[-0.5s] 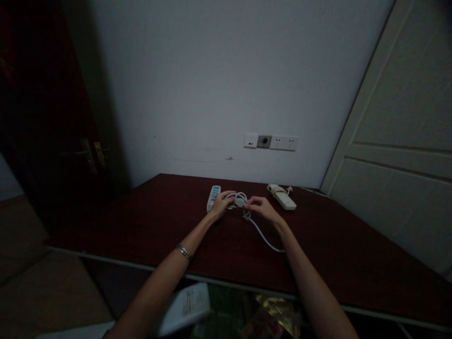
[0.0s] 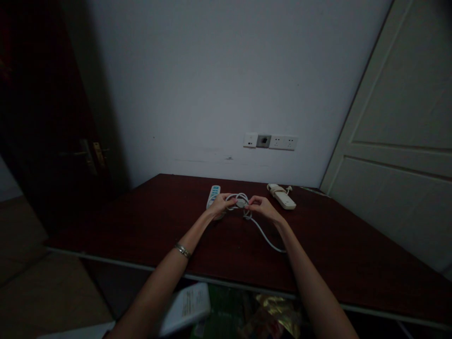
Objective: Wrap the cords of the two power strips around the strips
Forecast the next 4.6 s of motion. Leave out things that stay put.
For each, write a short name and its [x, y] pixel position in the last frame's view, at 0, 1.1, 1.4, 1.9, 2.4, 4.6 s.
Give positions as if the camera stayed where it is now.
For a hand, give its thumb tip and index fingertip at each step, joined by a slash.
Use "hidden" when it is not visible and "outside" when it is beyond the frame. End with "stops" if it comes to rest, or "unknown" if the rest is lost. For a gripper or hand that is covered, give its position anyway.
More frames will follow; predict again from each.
left hand: [239, 200]/[240, 198] [242, 204]/[237, 200] [241, 205]/[237, 201] [244, 208]/[243, 200] [235, 210]/[242, 202] [224, 203]/[227, 196]
right hand: [245, 207]/[250, 205] [247, 196]/[244, 197] [246, 198]/[243, 200] [245, 187]/[248, 183] [292, 147]/[296, 146] [237, 189]/[233, 190]

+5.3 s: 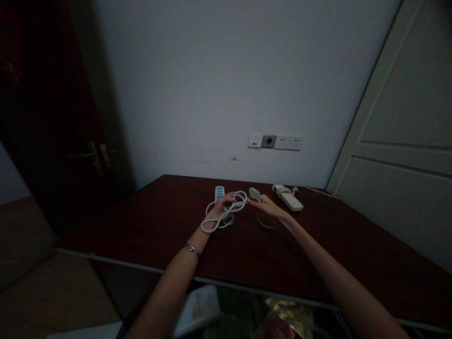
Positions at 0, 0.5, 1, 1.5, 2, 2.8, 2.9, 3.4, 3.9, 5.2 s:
right hand: [247, 201]/[252, 206] [252, 196]/[256, 203] [255, 187]/[261, 194] [250, 190]/[261, 195] [251, 187]/[260, 194] [252, 190]/[256, 193] [253, 190]/[257, 193] [259, 189]/[263, 191] [262, 190]/[265, 192] [247, 198]/[245, 202]

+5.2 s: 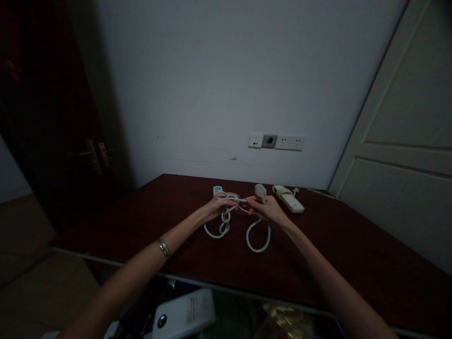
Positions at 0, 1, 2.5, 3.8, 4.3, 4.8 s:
left hand: [238, 205]/[240, 200] [235, 201]/[236, 199] [234, 212]/[237, 205] [226, 210]/[234, 200] [225, 216]/[230, 205] [209, 203]/[213, 198]
right hand: [246, 199]/[244, 203] [248, 202]/[245, 204] [246, 193]/[243, 194] unknown

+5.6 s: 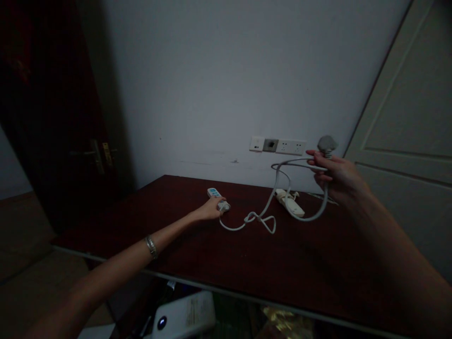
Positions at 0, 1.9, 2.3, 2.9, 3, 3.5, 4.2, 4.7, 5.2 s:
left hand: [222, 215]/[230, 203] [234, 207]/[235, 210] [234, 206]/[237, 209] [229, 197]/[241, 206] [231, 199]/[240, 205] [240, 211]/[243, 216] [242, 216]/[243, 217] [242, 213]/[242, 215] [241, 212]/[242, 215]
right hand: [312, 158]/[307, 154] [355, 187]/[360, 188] unknown

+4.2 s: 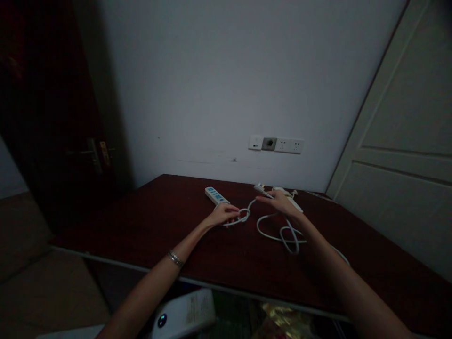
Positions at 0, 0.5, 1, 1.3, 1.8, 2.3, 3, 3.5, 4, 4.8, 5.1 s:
left hand: [241, 214]/[241, 215] [241, 211]/[241, 213] [240, 211]/[240, 213] [239, 209]/[240, 212] [241, 210]/[240, 214] [238, 212]/[237, 201] [238, 212]/[237, 196] [230, 217]/[234, 198] [237, 221]/[242, 199] [238, 219]/[243, 196] [243, 222]/[249, 198]
right hand: [256, 199]/[261, 204] [257, 200]/[266, 204] [250, 206]/[258, 211] [246, 210]/[255, 217] [241, 216]/[244, 217] [250, 207]/[253, 213] [254, 206]/[250, 219] [258, 211]/[257, 219] [244, 212]/[248, 225] [252, 213]/[251, 224] [246, 215]/[245, 223]

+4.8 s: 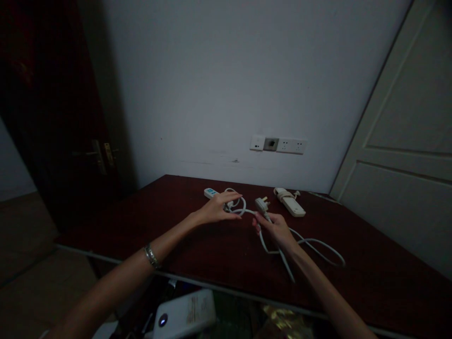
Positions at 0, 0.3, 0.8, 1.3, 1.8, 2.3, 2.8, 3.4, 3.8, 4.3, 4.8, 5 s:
left hand: [239, 219]/[244, 197] [244, 222]/[250, 198] [242, 214]/[242, 209] [238, 217]/[234, 211] [240, 222]/[239, 221] [232, 213]/[233, 212] [236, 216]/[235, 216] [234, 196]/[232, 197] [211, 121]/[211, 123] [178, 39]/[177, 47] [235, 118]/[228, 118] [244, 161]/[240, 160]
right hand: [254, 214]/[253, 225] [247, 216]/[247, 224] [251, 213]/[248, 211] [264, 213]/[261, 218] [244, 212]/[250, 228] [249, 208]/[249, 226] [246, 211]/[250, 226] [242, 210]/[238, 212] [251, 218]/[248, 205] [254, 218]/[249, 208] [256, 211]/[253, 205] [257, 211]/[254, 205]

